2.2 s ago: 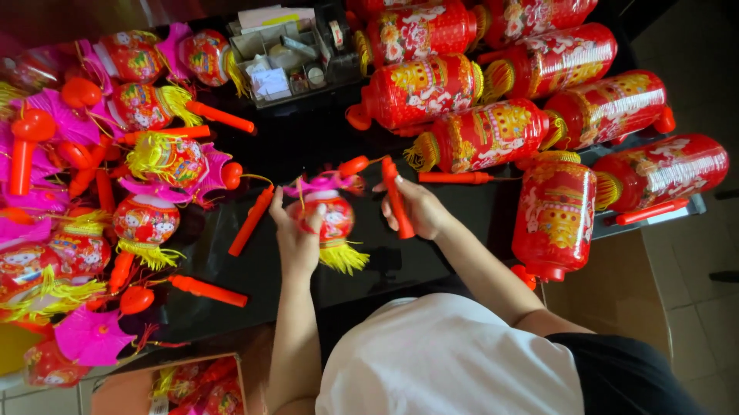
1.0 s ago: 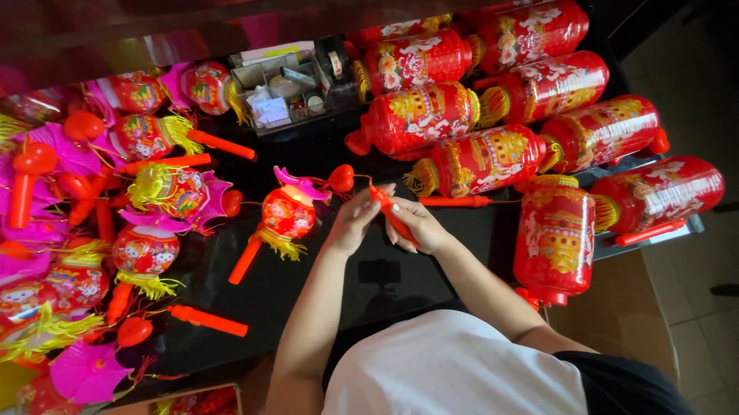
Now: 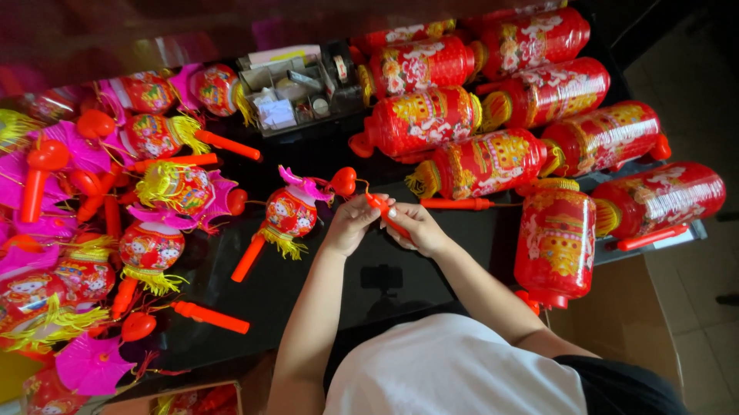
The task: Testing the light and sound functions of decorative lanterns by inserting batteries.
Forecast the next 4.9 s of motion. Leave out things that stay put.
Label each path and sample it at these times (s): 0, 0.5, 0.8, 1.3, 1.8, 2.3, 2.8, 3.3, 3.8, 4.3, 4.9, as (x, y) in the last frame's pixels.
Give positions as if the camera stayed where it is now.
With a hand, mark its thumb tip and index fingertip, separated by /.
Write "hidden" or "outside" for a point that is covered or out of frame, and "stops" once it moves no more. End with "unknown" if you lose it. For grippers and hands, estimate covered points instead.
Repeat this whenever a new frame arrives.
red plastic lantern handle: (389, 216) (376, 207) (378, 205) (375, 198) (376, 199) (374, 198) (376, 200) (376, 202) (360, 215) (358, 192) (353, 208)
left hand: (379, 209)/(385, 195) (366, 202)/(373, 187) (361, 198)/(365, 186) (352, 190)/(355, 181) (354, 190)/(357, 184) (349, 189)/(351, 187) (352, 189)/(353, 187) (352, 187)/(360, 183) (330, 181)/(349, 187) (336, 185)/(351, 192) (335, 181)/(371, 172)
right hand: (389, 210)/(393, 228) (389, 213)/(378, 219) (382, 216)/(381, 197) (389, 210)/(393, 197) (390, 208)/(391, 200) (389, 209)/(389, 195) (389, 211)/(394, 197) (387, 212)/(390, 198) (378, 234)/(368, 231) (357, 194)/(359, 186) (342, 226)/(355, 209)

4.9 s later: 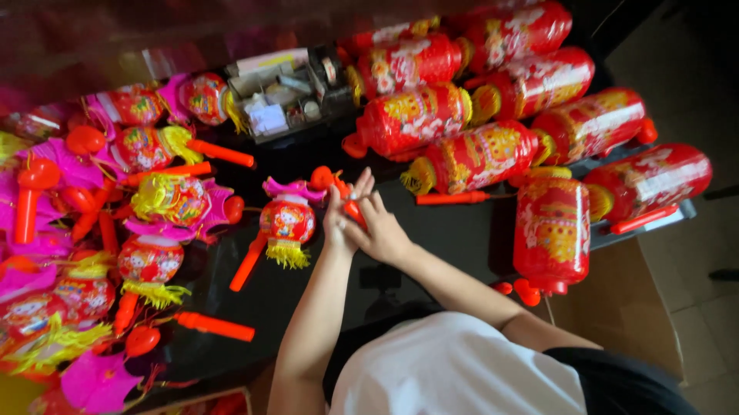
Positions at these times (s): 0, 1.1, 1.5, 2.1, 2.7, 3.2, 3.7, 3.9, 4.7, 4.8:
red plastic lantern handle: (352, 209) (385, 197) (374, 216) (365, 213) (366, 208) stops
blue and white AA battery: hidden (346, 173) (327, 176) stops
left hand: (333, 183)/(368, 172) (348, 197)/(349, 190) (340, 196)/(343, 185) (342, 196)/(346, 189) (344, 200)/(346, 186) (341, 199)/(343, 186) stops
right hand: (343, 228)/(354, 210) (372, 201)/(372, 187) (369, 224)/(368, 217) (366, 220)/(368, 215) (373, 216)/(378, 210) (371, 214)/(374, 206) stops

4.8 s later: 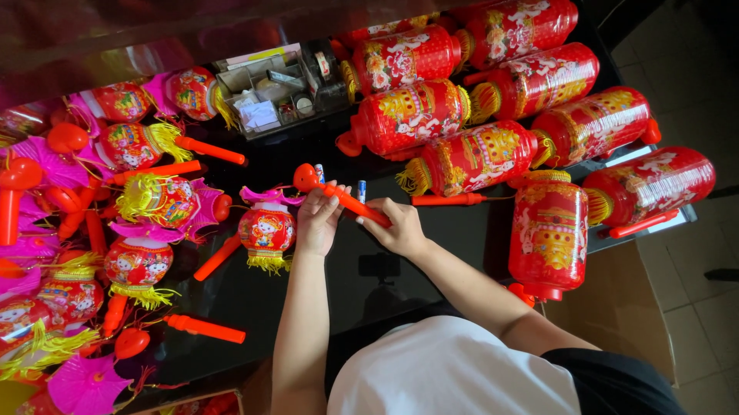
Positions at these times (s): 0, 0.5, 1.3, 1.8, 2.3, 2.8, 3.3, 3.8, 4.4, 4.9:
small round red lantern with pink canopy and yellow tassel: (267, 228) (267, 228) (267, 228) (268, 233) (334, 274) (317, 234) (329, 248) (317, 266) (322, 251) (317, 239)
red plastic lantern handle: (356, 206) (355, 204) (353, 196) (364, 211) (370, 234) (384, 189) (375, 207) (422, 234) (401, 220) (399, 199)
left hand: (337, 198)/(332, 183) (338, 195)/(337, 181) (341, 197)/(337, 176) (356, 226)/(347, 205) (341, 301)/(283, 233) (300, 233)/(307, 211) (330, 257)/(324, 228) (326, 301)/(310, 284) (343, 271)/(319, 237) (283, 232)/(313, 215)
right hand: (360, 217)/(367, 206) (361, 217)/(368, 204) (374, 203)/(374, 205) (368, 221)/(373, 206) (376, 249)/(363, 232) (389, 188)/(377, 203) (379, 217)/(375, 221) (403, 228)/(409, 222) (395, 233)/(395, 229) (407, 196)/(387, 207)

